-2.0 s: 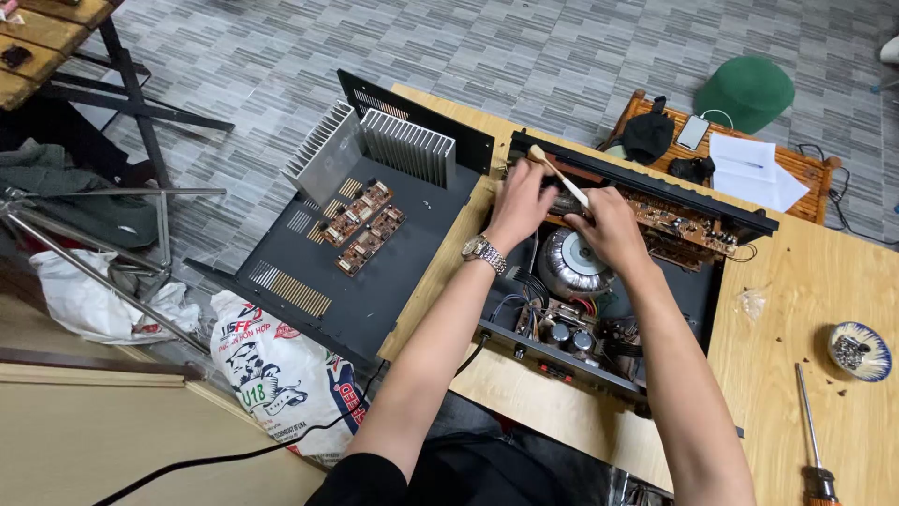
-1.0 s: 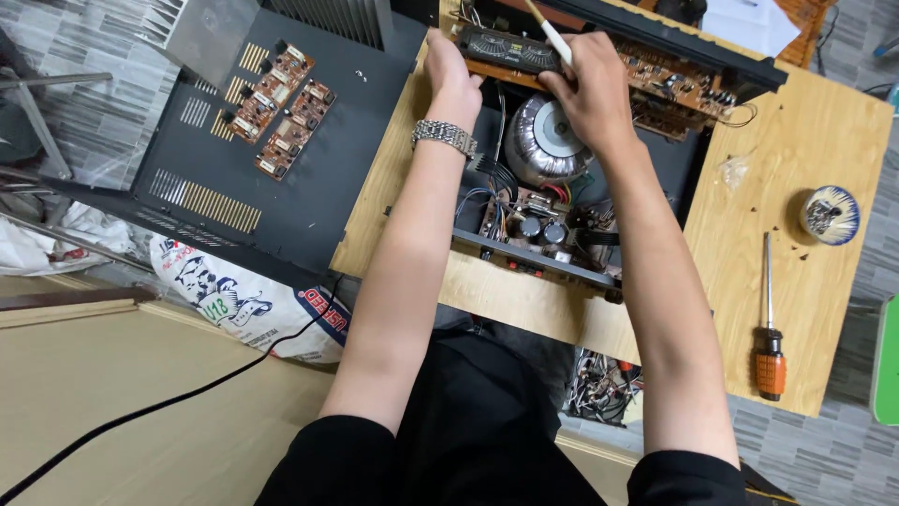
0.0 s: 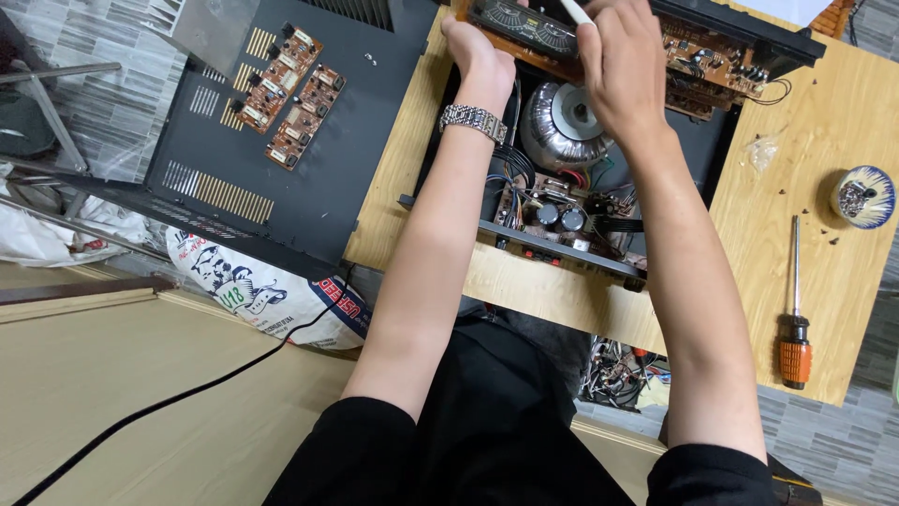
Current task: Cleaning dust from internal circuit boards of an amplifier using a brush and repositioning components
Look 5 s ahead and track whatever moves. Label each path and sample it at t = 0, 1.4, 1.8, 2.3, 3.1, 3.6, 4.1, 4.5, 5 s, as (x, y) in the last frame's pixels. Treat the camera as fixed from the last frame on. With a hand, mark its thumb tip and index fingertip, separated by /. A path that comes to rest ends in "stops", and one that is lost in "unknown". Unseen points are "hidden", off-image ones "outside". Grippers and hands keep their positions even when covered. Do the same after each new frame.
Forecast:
small brush with white handle: (573, 8) (595, 67) (596, 74) (614, 71) outside (545, 8) (556, 0) (551, 9) outside
left hand: (448, 16)/outside (445, 13)/outside (449, 13)/outside (441, 5)/outside (443, 6)/(465, 4) (443, 13)/(464, 23) (453, 22)/(463, 32) (462, 23)/(468, 26) (463, 29)/(465, 35)
right hand: (586, 22)/(595, 42) (620, 72)/(636, 83) (620, 75)/(640, 91) (641, 77)/(657, 100) (553, 62)/(584, 30) (539, 73)/(576, 43) (544, 74)/(582, 46) (542, 80)/(581, 50) (586, 2)/(611, 31)

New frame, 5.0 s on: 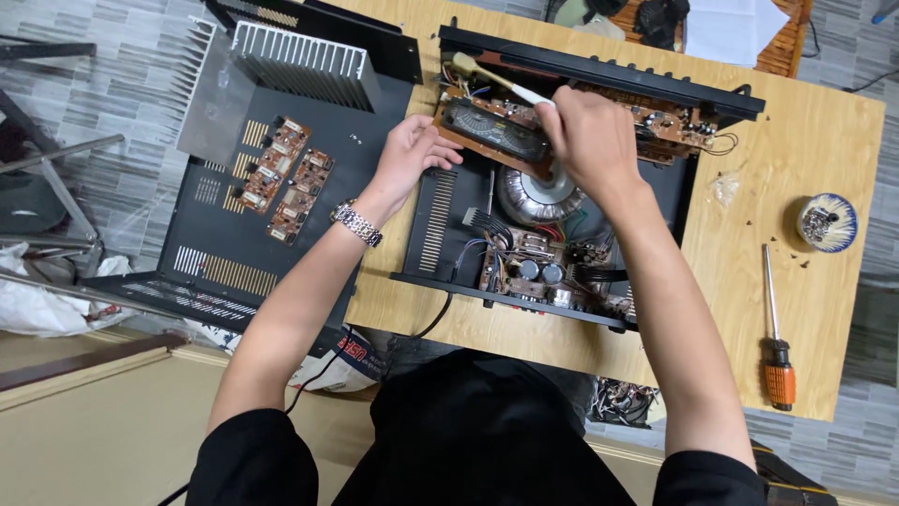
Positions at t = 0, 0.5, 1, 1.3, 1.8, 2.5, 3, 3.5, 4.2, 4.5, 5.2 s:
small brush with white handle: (514, 89) (481, 123) (485, 127) (485, 118) (483, 122) (510, 126) (499, 123) (495, 112) (486, 116) (490, 111) (498, 122)
right hand: (544, 104)/(569, 125) (501, 135)/(512, 139) (511, 136)/(517, 143) (508, 132)/(519, 134) (507, 135)/(515, 139) (533, 145)/(545, 143) (521, 141)/(534, 140) (515, 132)/(526, 128) (509, 136)/(519, 134) (507, 132)/(523, 128) (520, 141)/(529, 138)

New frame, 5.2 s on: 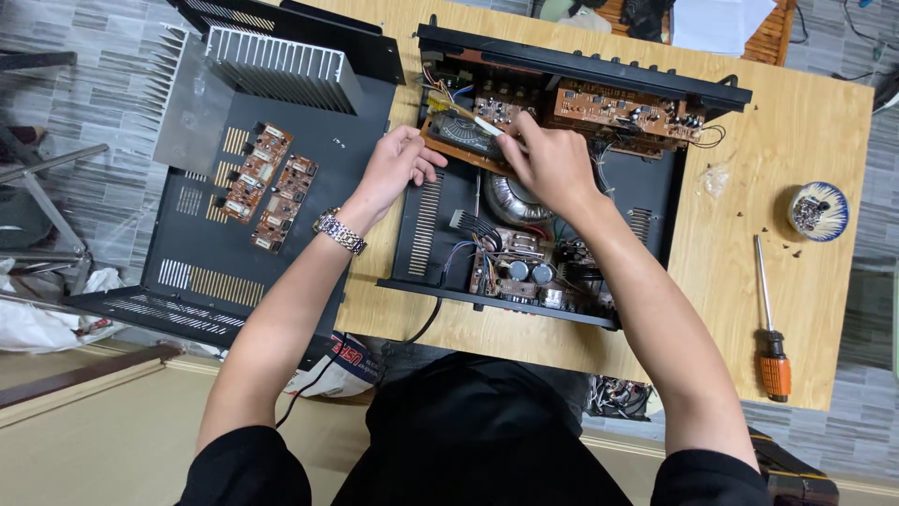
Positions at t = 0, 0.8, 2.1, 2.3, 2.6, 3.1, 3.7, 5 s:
small brush with white handle: (480, 122) (507, 122) (547, 118) (538, 117) (563, 127) (573, 147) (597, 146) (582, 165)
right hand: (503, 141)/(513, 137) (528, 127)/(542, 135) (566, 117)/(584, 124) (565, 124)/(575, 131) (584, 140)/(602, 144) (593, 167)/(618, 167) (618, 163)/(628, 168) (600, 188)/(611, 186)

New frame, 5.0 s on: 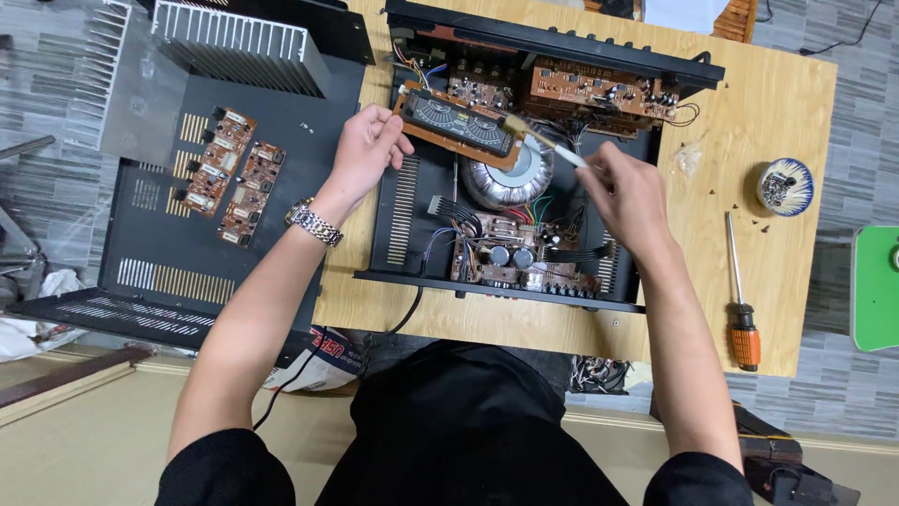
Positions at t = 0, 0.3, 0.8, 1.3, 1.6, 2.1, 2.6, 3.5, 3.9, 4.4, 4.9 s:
small brush with white handle: (559, 149) (582, 134) (583, 135) (559, 139) (553, 152) (558, 152) (554, 158) (563, 141) (561, 137) (542, 144) (562, 124)
brown circuit board with dark meter display: (459, 126) (454, 95) (449, 101) (441, 110) (445, 128) stops
left hand: (398, 115)/(401, 122) (406, 120)/(402, 128) (391, 113)/(394, 125) (375, 114)/(374, 119) (382, 121)/(382, 128) (388, 124)/(397, 126) stops
right hand: (578, 172)/(589, 170) (597, 160)/(610, 159) (595, 162)/(607, 159) (579, 168)/(573, 147) (576, 175)/(567, 164) (581, 169)/(574, 164) (576, 175)/(574, 168) (587, 169)/(577, 146) (585, 166)/(571, 144) (566, 170)/(556, 153) (589, 148)/(577, 136)

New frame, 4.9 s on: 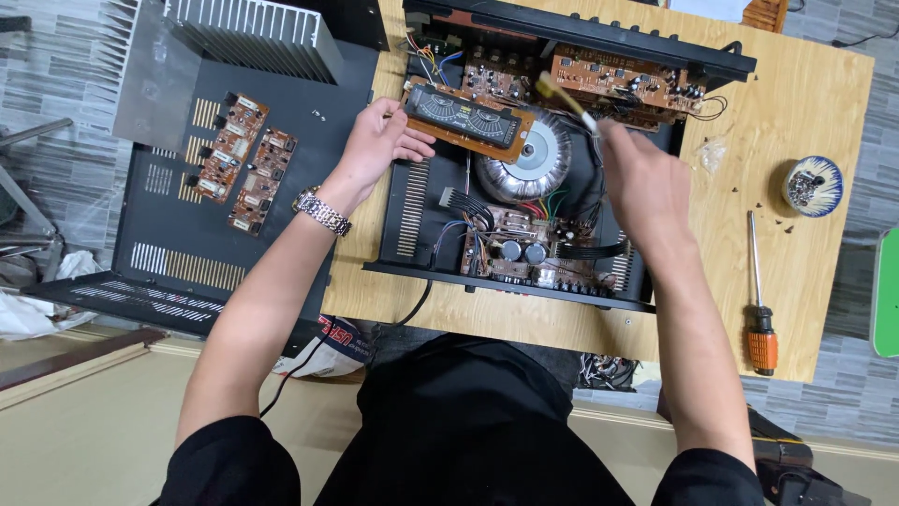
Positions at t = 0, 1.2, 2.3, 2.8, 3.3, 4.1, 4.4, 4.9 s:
small brush with white handle: (584, 117) (540, 93) (536, 114) (465, 131) (474, 137) stops
left hand: (398, 110)/(407, 112) (399, 108)/(407, 112) (404, 108)/(411, 107) (406, 114)/(415, 112) (398, 130)/(387, 126) (723, 501)/(789, 481) (690, 502)/(768, 464) outside/(795, 491)
right hand: (612, 142)/(600, 129) (569, 110)/(562, 111) (561, 131)/(563, 125) (489, 139)/(507, 130) (488, 150)/(507, 138) stops

